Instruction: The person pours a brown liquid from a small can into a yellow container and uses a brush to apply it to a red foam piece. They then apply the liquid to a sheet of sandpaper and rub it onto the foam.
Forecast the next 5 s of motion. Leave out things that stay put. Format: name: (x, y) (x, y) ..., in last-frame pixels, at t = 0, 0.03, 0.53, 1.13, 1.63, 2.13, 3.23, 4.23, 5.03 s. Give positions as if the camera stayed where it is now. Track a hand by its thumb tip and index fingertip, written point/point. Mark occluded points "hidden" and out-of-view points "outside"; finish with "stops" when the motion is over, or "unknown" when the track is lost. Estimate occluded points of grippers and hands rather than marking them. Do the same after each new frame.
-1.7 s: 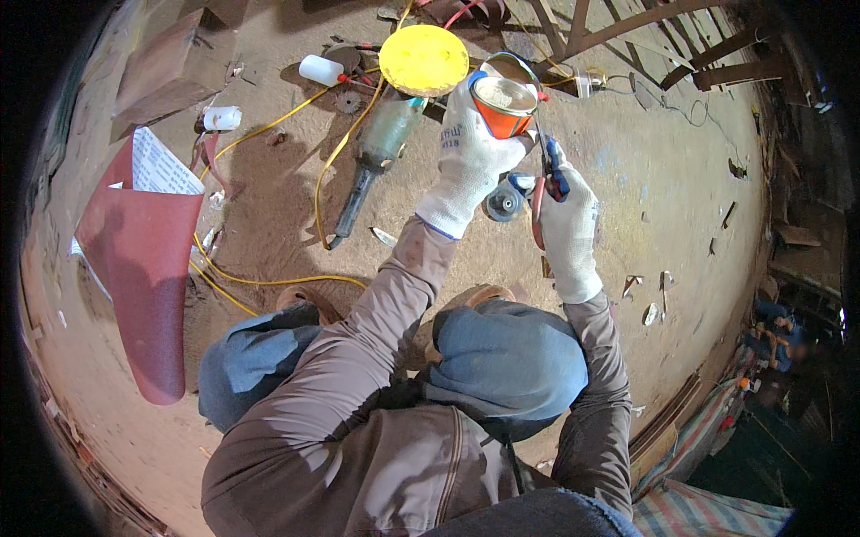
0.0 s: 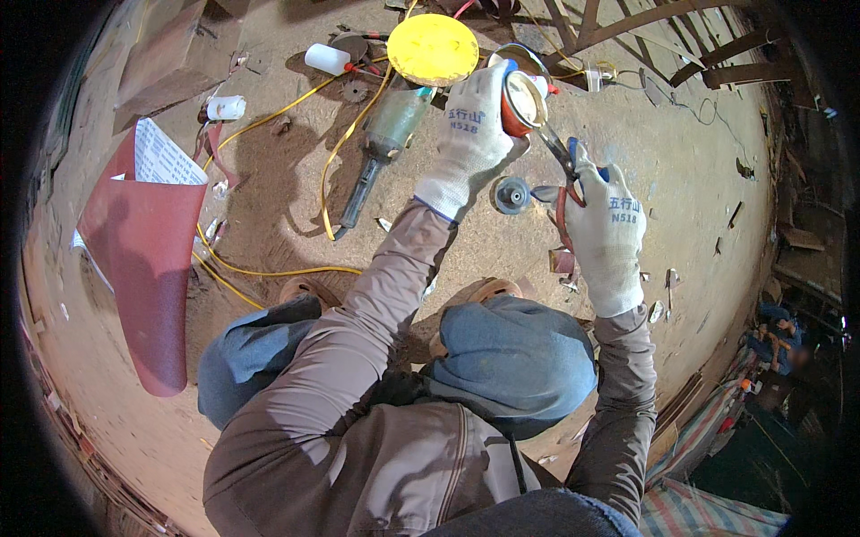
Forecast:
small orange can: (519, 105) (518, 103) (515, 108) (573, 204) hidden hidden (468, 172) (455, 168) (455, 168)
round metal can lid: (524, 98) (522, 95) (519, 96) hidden hidden hidden hidden (515, 198) (494, 53)
red-handled scissors: (563, 170) (561, 168) (556, 168) (532, 158) (513, 151) stops
left hand: (530, 138)/(507, 66) (533, 138)/(505, 65) (531, 142)/(491, 75) (568, 186)/(576, 195) (538, 204)/(535, 190) (541, 214)/(536, 185) (482, 199)/(468, 146) (472, 207)/(479, 204) (436, 129)/(433, 108)
right hand: (573, 188)/(578, 151) (571, 187)/(576, 151) (557, 183)/(565, 148) (575, 203)/(599, 167) (566, 264)/(583, 241) (567, 269)/(578, 252) (581, 175)/(590, 183) (509, 231)/(514, 242) (508, 64)/(507, 58)

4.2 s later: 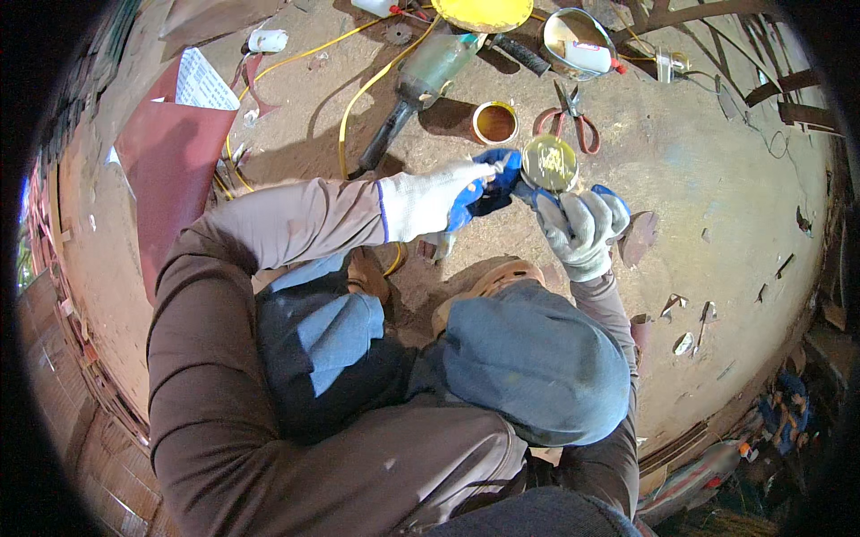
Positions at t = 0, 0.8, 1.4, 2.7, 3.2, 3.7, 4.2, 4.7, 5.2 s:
round metal can lid: (550, 162) (547, 4) outside (485, 11) outside outside (506, 16) (488, 27) (514, 11)
grinder with yellow disc: (482, 12) (482, 12) (482, 12) (482, 12) (482, 12) (482, 12) (482, 12) (482, 12) (502, 3)
left hand: (500, 166)/(511, 167) (474, 76)/(475, 56) outside (463, 83)/(431, 28) (469, 155)/(463, 97) (491, 167)/(474, 106) (483, 168)/(467, 109) (425, 34)/(412, 18) outside
right hand: (538, 203)/(536, 211) (561, 16)/(561, 12) outside (490, 28)/(486, 12) (524, 3)/outside outside (519, 32)/(511, 23) (513, 47)/(493, 37) (522, 30)/(520, 18)

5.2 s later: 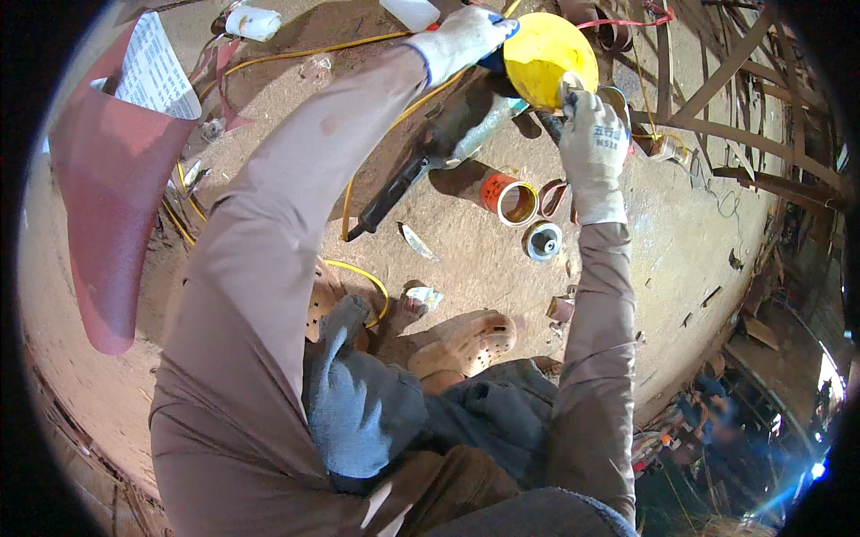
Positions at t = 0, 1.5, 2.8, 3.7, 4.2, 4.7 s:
small orange can: (509, 199) (509, 199) (509, 199) (482, 209) (493, 174) (503, 114)
round metal can lid: (571, 87) (592, 94) (608, 162) (596, 198) (599, 224) (621, 217)
grinder with yellow disc: (550, 60) (553, 65) (554, 83) stops
left hand: (516, 27)/(508, 37) (530, 21)/(528, 36) (490, 171)/(469, 135) (458, 247)/(512, 180) (471, 213)/(526, 145) (481, 147)/(513, 79)
right hand: (571, 111)/(576, 98) (589, 124)/(585, 115) (620, 181)/(616, 173) (594, 211)/(588, 197) (582, 243)/(586, 230) (627, 238)/(630, 222)

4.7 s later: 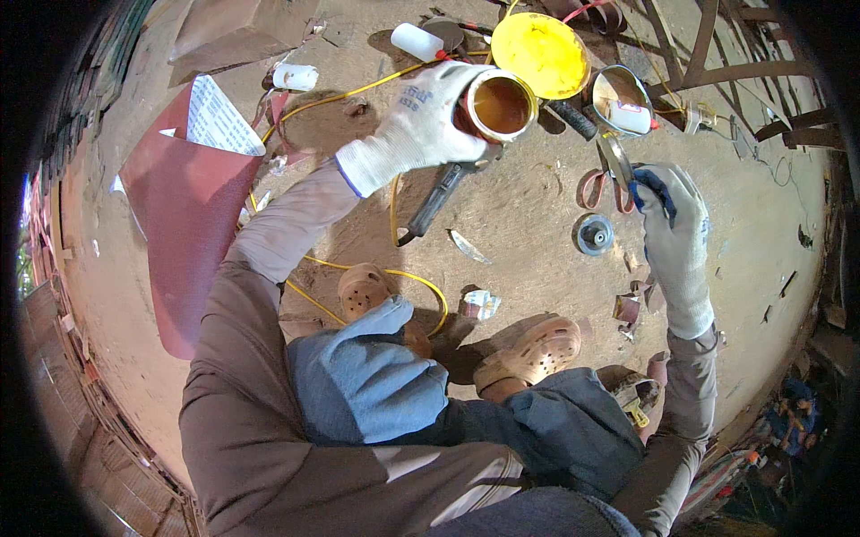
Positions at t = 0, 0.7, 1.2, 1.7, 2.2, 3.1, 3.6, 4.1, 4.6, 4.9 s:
small orange can: (499, 106) (483, 108) (486, 152) (490, 164) (529, 205) (552, 192) stops
round metal can lid: (615, 158) (610, 161) (641, 200) stops
small reddish sandpaper scrap: (626, 309) (626, 309) (626, 309) (626, 309) (626, 309) (626, 309) (638, 298) (609, 283) (625, 255) (606, 231)
left hand: (490, 140)/(495, 73) (487, 137)/(484, 71) (479, 185)/(488, 126) (481, 197)/(495, 137) (515, 229)/(535, 178) (504, 272)/(537, 224) (575, 313)/(593, 268) (605, 271)/(599, 269) (519, 230)/(507, 169) (551, 214)/(558, 168)
right hand: (645, 191)/(642, 173) (637, 177)/(631, 168) (653, 212)/(648, 207) (662, 219)/(664, 214) (705, 290)/(689, 267) (645, 288)/(661, 283) (640, 308)/(635, 305) (620, 289)/(605, 273) (626, 257)/(630, 241) (609, 243)/(611, 222)

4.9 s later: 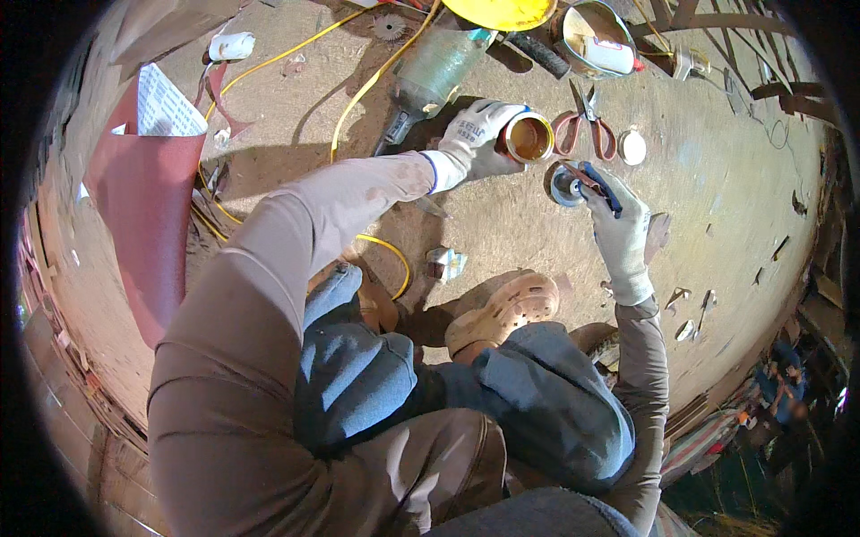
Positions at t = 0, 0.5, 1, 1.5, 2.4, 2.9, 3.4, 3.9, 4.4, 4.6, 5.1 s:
small orange can: (525, 137) (522, 99) (520, 60) (486, 19) (333, 25) (312, 47) stops
small reddish sandpaper scrap: (583, 180) (559, 122) (546, 54) (544, 9) outside outside outside outside outside (506, 39) (505, 22)
grinder with yellow disc: (500, 12) (500, 12) (500, 12) (500, 12) (500, 12) (500, 12) outside outside outside outside outside
left hand: (520, 161)/(526, 109) (514, 130)/(544, 58) (522, 96)/(541, 23) (512, 60)/outside (362, 47)/(326, 11) (325, 88)/(282, 65) (513, 33)/(506, 28) (505, 30)/(502, 16) (496, 42)/(492, 13) (498, 43)/(497, 14) (497, 54)/(500, 24)
right hand: (588, 193)/(589, 169) (592, 147)/(569, 109) (585, 80)/(561, 67) (551, 12)/outside outside outside outside outside outside (530, 44)/(509, 32) (539, 24)/(510, 13)

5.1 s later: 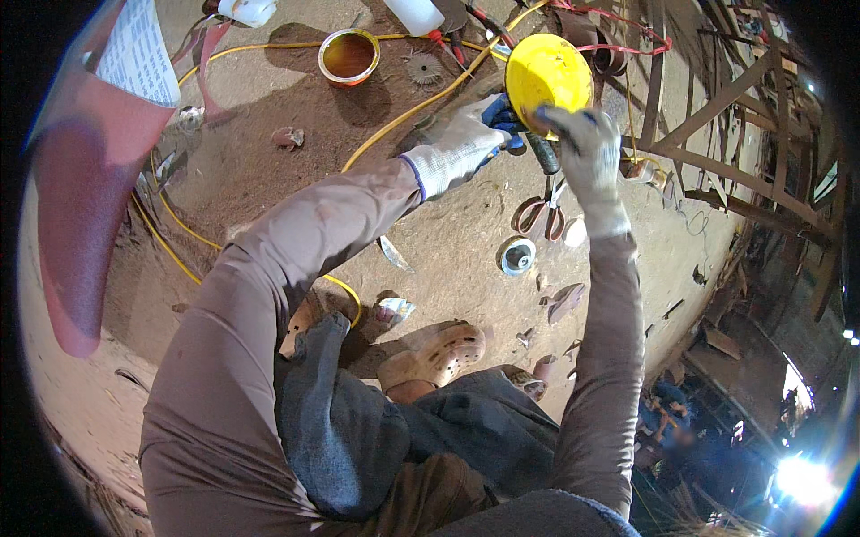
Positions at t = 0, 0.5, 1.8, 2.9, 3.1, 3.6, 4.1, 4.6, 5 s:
small reddish sandpaper scrap: (536, 121) (555, 139) (596, 63) (595, 82) (566, 107) (532, 130) (570, 143) (610, 111) (607, 116)
left hand: (510, 141)/(521, 110) (508, 138)/(515, 108) (517, 148)/(525, 120) (515, 136)/(519, 122) (505, 131)/(511, 114) (512, 122)/(519, 108) (509, 130)/(520, 111) (534, 3)/(529, 30) outside/(530, 50)
right hand: (560, 131)/(544, 114) (572, 148)/(563, 126) (602, 88)/(601, 59) (611, 106)/(601, 79) (581, 123)/(573, 105) (563, 151)/(551, 126) (572, 158)/(576, 144) (623, 126)/(620, 116) (607, 121)/(603, 119)

